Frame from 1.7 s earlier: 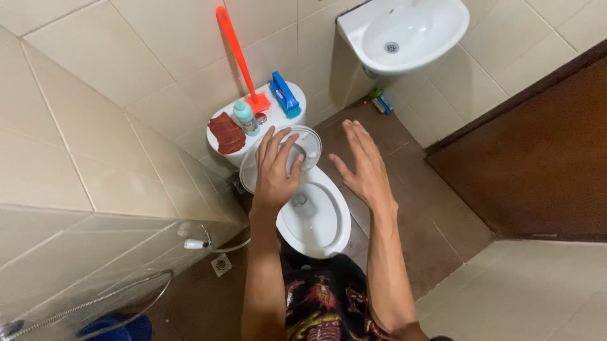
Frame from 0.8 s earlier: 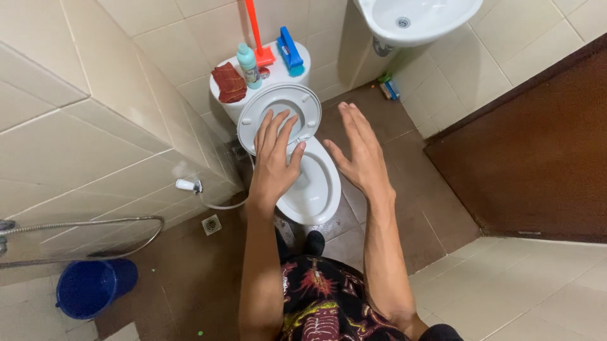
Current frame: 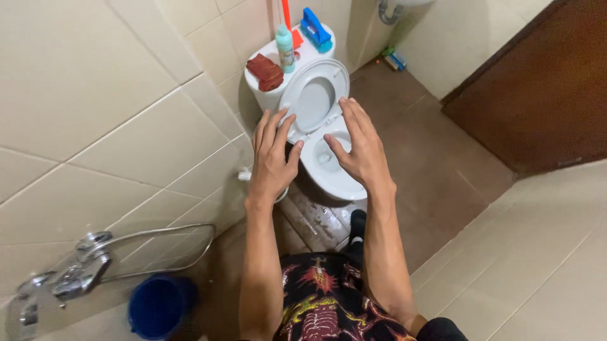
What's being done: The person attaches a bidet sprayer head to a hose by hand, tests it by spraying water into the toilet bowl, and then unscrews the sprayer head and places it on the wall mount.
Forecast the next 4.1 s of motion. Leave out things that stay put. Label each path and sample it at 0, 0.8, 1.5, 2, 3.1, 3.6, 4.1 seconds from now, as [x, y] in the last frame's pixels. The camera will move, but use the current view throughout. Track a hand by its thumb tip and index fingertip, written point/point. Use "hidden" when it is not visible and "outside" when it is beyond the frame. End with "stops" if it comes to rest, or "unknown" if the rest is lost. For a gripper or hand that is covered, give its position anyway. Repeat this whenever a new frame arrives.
white bidet sprayer with hose: [244, 175] [244, 175] [244, 175] [244, 175] [265, 174] [268, 179] [274, 192]
left hand: [300, 144]/[293, 117] [246, 208]/[236, 186] [241, 209]/[231, 189] [251, 198]/[244, 180] [264, 186]/[256, 170] [262, 188]/[258, 173] [267, 197]/[267, 183]
right hand: [327, 138]/[342, 99] [283, 205]/[290, 176] [267, 203]/[267, 180] [264, 194]/[264, 174] [269, 179]/[268, 170] [275, 184]/[273, 174] [277, 197]/[277, 187]

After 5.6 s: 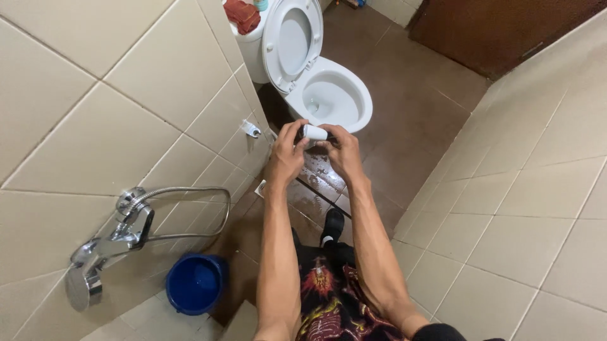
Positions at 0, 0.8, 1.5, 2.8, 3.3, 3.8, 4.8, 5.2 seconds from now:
white bidet sprayer with hose: [315, 133] [339, 115] [335, 97] [338, 85] [350, 85] [347, 74] [333, 44] [328, 41]
left hand: [307, 139]/[305, 121] [334, 121]/[330, 102] [330, 102]/[327, 85] [335, 91]/[329, 75] [346, 91]/[341, 74] [340, 80]/[337, 63] [327, 47]/[320, 30] [323, 44]/[317, 27]
right hand: [321, 143]/[319, 128] [344, 124]/[342, 109] [338, 106]/[337, 90] [342, 92]/[342, 75] [353, 94]/[353, 77] [348, 84]/[350, 66] [335, 56]/[338, 37] [332, 53]/[335, 34]

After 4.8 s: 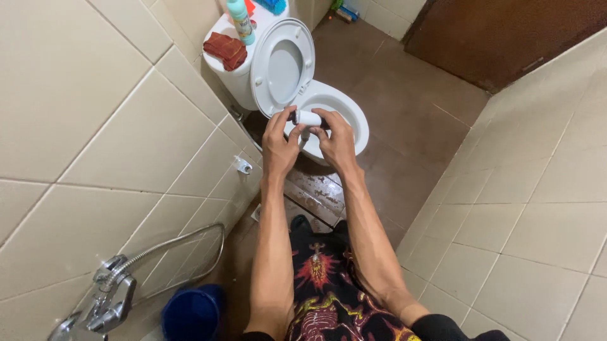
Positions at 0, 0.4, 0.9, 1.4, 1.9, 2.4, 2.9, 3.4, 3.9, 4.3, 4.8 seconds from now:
white bidet sprayer with hose: [308, 117] [303, 113] [303, 97] [311, 88] [311, 86] [310, 85] [304, 85] [294, 92] [295, 94] [291, 92] [288, 83]
left hand: [301, 123]/[293, 105] [297, 119]/[289, 101] [298, 102]/[288, 86] [308, 93]/[296, 79] [307, 94]/[292, 81] [305, 90]/[294, 81] [317, 98]/[286, 73] [305, 101]/[277, 82] [303, 103]/[281, 82] [300, 97]/[279, 85] [295, 88]/[281, 81]
right hand: [311, 127]/[313, 109] [309, 123]/[310, 105] [307, 109]/[309, 90] [316, 98]/[315, 81] [317, 96]/[317, 81] [312, 97]/[321, 90] [316, 100]/[314, 89] [305, 109]/[302, 99] [302, 112]/[295, 112] [301, 110]/[295, 115] [297, 97]/[291, 103]

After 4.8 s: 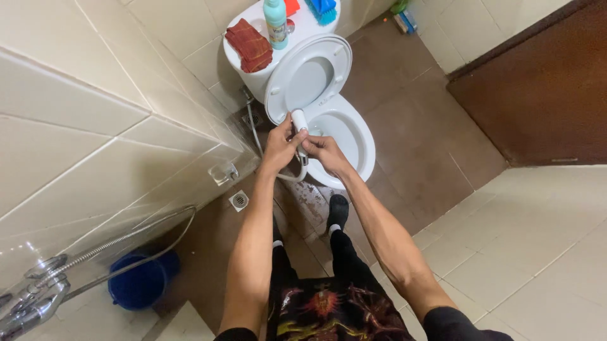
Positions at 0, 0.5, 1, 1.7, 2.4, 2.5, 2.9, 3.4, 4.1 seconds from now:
white bidet sprayer with hose: [300, 121] [297, 116] [296, 112] [294, 105] [321, 84] [325, 81] [341, 74] [355, 76] [362, 95]
left hand: [305, 134]/[294, 114] [303, 125]/[297, 109] [302, 119]/[294, 104] [300, 111]/[294, 97] [328, 89]/[319, 76] [332, 86]/[322, 74] [348, 77]/[339, 66] [361, 79]/[360, 73] [368, 98]/[368, 96]
right hand: [304, 142]/[296, 142] [301, 134]/[295, 137] [300, 130]/[295, 135] [298, 122]/[293, 127] [324, 102]/[318, 109] [328, 100]/[321, 105] [342, 93]/[334, 99] [354, 93]/[346, 103] [361, 110]/[352, 119]

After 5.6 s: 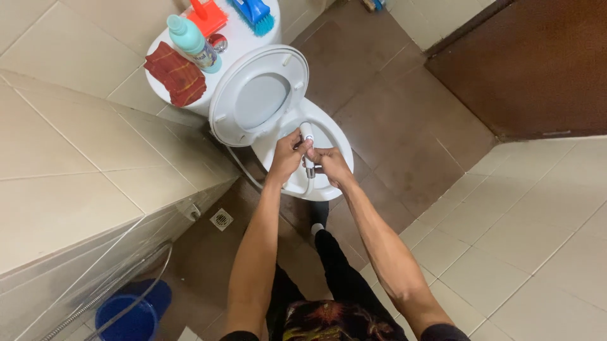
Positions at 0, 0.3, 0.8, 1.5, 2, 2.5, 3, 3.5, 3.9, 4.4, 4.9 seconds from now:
white bidet sprayer with hose: [306, 134] [305, 122] [300, 109] [278, 100] [262, 98] [249, 112] [244, 131] [240, 151] [238, 167] [246, 179] [255, 184]
left hand: [311, 140]/[312, 134] [309, 130]/[311, 123] [305, 115]/[306, 108] [284, 107]/[283, 94] [268, 104]/[267, 95] [256, 117]/[250, 105] [252, 135]/[240, 126] [247, 157]/[239, 145] [245, 173]/[238, 160] [252, 185]/[248, 172] [260, 192]/[259, 181]
right hand: [309, 148]/[304, 158] [308, 137]/[303, 148] [304, 126]/[300, 137] [286, 117]/[282, 127] [271, 114]/[271, 126] [259, 126]/[260, 137] [254, 145]/[257, 154] [247, 166]/[251, 173] [244, 183]/[248, 189] [249, 195]/[252, 202] [259, 201]/[260, 209]

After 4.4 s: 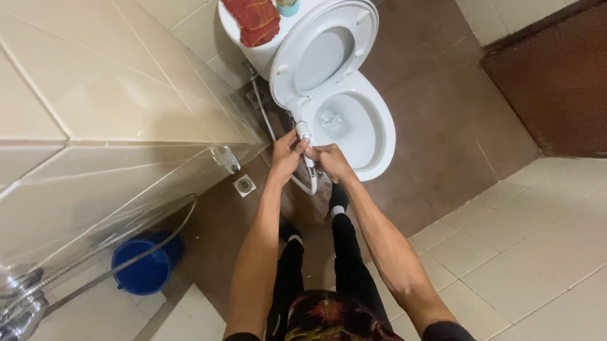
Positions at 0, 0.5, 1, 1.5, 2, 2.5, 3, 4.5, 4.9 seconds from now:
white bidet sprayer with hose: [303, 132] [310, 139] [311, 140] [301, 132] [300, 113] [310, 88] [328, 70] [383, 40] [387, 50]
left hand: [308, 139]/[305, 126] [314, 148]/[312, 138] [316, 148]/[314, 136] [307, 139]/[301, 128] [306, 119]/[299, 107] [318, 95]/[314, 85] [335, 77]/[334, 70] [391, 45]/[391, 40] [394, 55]/[395, 55]
right hand: [305, 146]/[304, 156] [312, 155]/[309, 166] [313, 155]/[310, 165] [304, 147]/[304, 158] [305, 129]/[304, 136] [317, 104]/[316, 117] [332, 87]/[329, 102] [381, 60]/[372, 72] [385, 68]/[376, 78]

